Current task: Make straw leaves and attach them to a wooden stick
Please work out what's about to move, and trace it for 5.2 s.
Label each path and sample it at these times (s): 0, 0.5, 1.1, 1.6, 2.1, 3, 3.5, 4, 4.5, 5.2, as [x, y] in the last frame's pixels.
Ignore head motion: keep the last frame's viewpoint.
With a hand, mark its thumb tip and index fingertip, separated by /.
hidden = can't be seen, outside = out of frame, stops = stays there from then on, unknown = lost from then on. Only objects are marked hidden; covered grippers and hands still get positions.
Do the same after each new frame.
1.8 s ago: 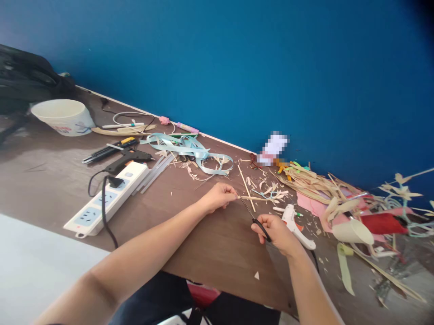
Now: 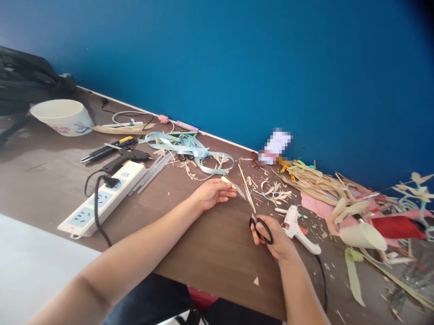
black-handled scissors: [254, 218] [258, 223] [256, 223] [253, 225] [252, 226] [264, 210] [261, 210] [263, 208] [262, 209] [250, 220]
small straw leaf piece: [229, 182] [228, 183] [231, 189] [234, 196] [233, 198] [241, 205] [243, 207] [245, 205] [245, 205] [238, 195]
left hand: [233, 184]/[231, 186] [232, 188]/[232, 189] [235, 194]/[235, 196] [238, 202]/[238, 203] [236, 203]/[237, 204] [244, 210]/[244, 212] [246, 210]/[244, 211] [247, 206]/[244, 206] [249, 206]/[244, 207] [240, 196]/[237, 197]
right hand: [254, 223]/[253, 229] [263, 231]/[257, 237] [260, 232]/[256, 238] [259, 231]/[252, 239] [258, 231]/[253, 240] [247, 218]/[255, 209] [244, 217]/[252, 212] [246, 213]/[253, 211] [247, 213]/[254, 211] [244, 227]/[250, 225]

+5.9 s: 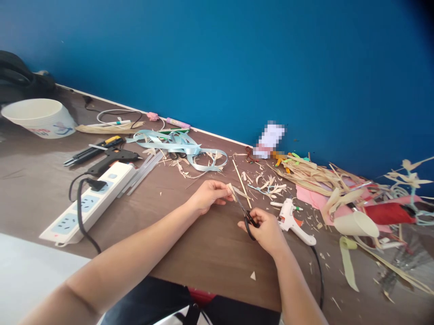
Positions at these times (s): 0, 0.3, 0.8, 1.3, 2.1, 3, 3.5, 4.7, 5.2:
black-handled scissors: [246, 215] [246, 214] [247, 216] [253, 216] [258, 204] [263, 208] [262, 204] [242, 218] [242, 217]
small straw leaf piece: [232, 191] [232, 192] [232, 192] [233, 198] [243, 201] [240, 217] [243, 212] [232, 188] [233, 188]
left hand: [233, 191]/[230, 194] [233, 191]/[230, 195] [233, 191]/[230, 196] [237, 196]/[232, 201] [243, 207]/[243, 205] [242, 220]/[242, 224] [247, 208]/[243, 209] [233, 186]/[230, 190] [234, 186]/[230, 189]
right hand: [241, 224]/[248, 225] [241, 222]/[250, 226] [241, 223]/[252, 227] [242, 218]/[251, 221] [243, 207]/[248, 206] [244, 215]/[248, 206] [247, 209]/[251, 204] [232, 225]/[236, 227] [232, 222]/[241, 228]

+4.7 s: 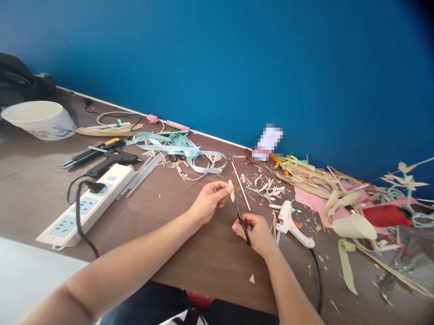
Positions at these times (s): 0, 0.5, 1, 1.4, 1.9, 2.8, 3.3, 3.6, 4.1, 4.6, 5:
small straw leaf piece: [231, 190] [232, 190] [231, 191] [231, 191] [233, 196] [232, 202] [234, 203] [234, 203] [232, 193] stops
left hand: [232, 189]/[229, 192] [233, 189]/[230, 191] [233, 189]/[228, 193] [232, 189]/[227, 193] [235, 194]/[231, 197] [234, 199]/[231, 199] [237, 201]/[233, 201] [236, 200]/[232, 200] [233, 192]/[229, 195] stops
right hand: [231, 228]/[235, 230] [231, 225]/[240, 230] [232, 223]/[242, 231] [233, 223]/[244, 231] [234, 222]/[245, 232] [236, 225]/[245, 233] [236, 224]/[244, 232] [237, 223]/[244, 231] [235, 226]/[241, 229] [234, 224]/[243, 230] [234, 222]/[244, 231]

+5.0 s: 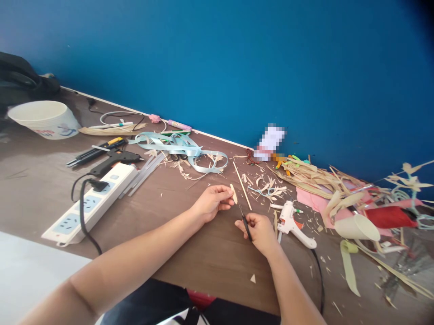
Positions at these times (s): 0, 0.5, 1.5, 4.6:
black-handled scissors: [245, 220] [250, 215] [255, 208] hidden
small straw leaf piece: [234, 194] [235, 195] [240, 207] [229, 182]
left hand: [235, 191]/[232, 195] [237, 193]/[233, 196] [241, 200]/[238, 202] [230, 187]/[228, 184]
right hand: [235, 221]/[245, 230] [239, 217]/[244, 223] [241, 215]/[245, 217] [281, 195]/[281, 199]

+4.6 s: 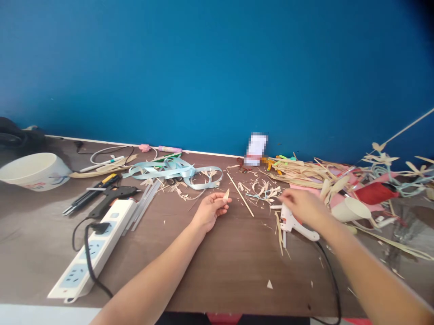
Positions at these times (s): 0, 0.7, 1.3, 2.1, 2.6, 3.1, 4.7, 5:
small straw leaf piece: [227, 195] [233, 200] [236, 203] [235, 207] [235, 207] [235, 199] stops
thin wooden stick: [240, 194] [226, 188] [234, 186] [229, 195] [235, 193] [257, 182] [268, 182] [248, 184]
left hand: [229, 200]/[226, 197] [233, 201]/[232, 206] [234, 203]/[231, 206] [236, 209]/[233, 209] [235, 208]/[231, 210] [231, 201]/[226, 204] [232, 203]/[226, 205] [235, 205]/[230, 207]
right hand: [276, 196]/[277, 199] [236, 203]/[236, 209] [241, 198]/[241, 208] [237, 205]/[239, 214] [241, 202]/[242, 214] [260, 189]/[257, 197] [259, 189]/[255, 199] [242, 198]/[242, 203]

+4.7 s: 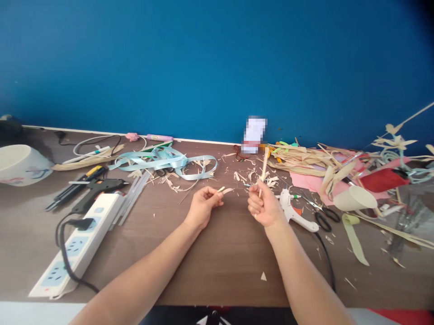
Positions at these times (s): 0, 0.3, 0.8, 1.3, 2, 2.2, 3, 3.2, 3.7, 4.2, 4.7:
small straw leaf piece: [227, 191] [229, 194] [229, 192] [230, 193] [232, 198] [231, 194] [226, 200] [227, 200] [225, 189] [230, 195] [232, 197]
thin wooden stick: [264, 172] [241, 174] [255, 173] [242, 175] [251, 173] [253, 171] [221, 189] [223, 189] [235, 180] [230, 178] [248, 176]
left hand: [224, 195]/[219, 197] [227, 197]/[222, 199] [228, 196]/[231, 195] [227, 197]/[231, 192] [230, 200]/[228, 203] [227, 198]/[227, 201] [228, 199]/[228, 202] [228, 200]/[227, 202] [222, 194]/[221, 197] [226, 197]/[225, 200] [231, 205]/[231, 194]
right hand: [254, 179]/[249, 191] [235, 190]/[236, 195] [255, 183]/[251, 183] [235, 193]/[236, 192] [237, 190]/[241, 197] [244, 185]/[239, 193] [229, 194]/[232, 213] [228, 195]/[233, 213] [246, 183]/[241, 200] [242, 186]/[242, 203] [237, 192]/[240, 197]

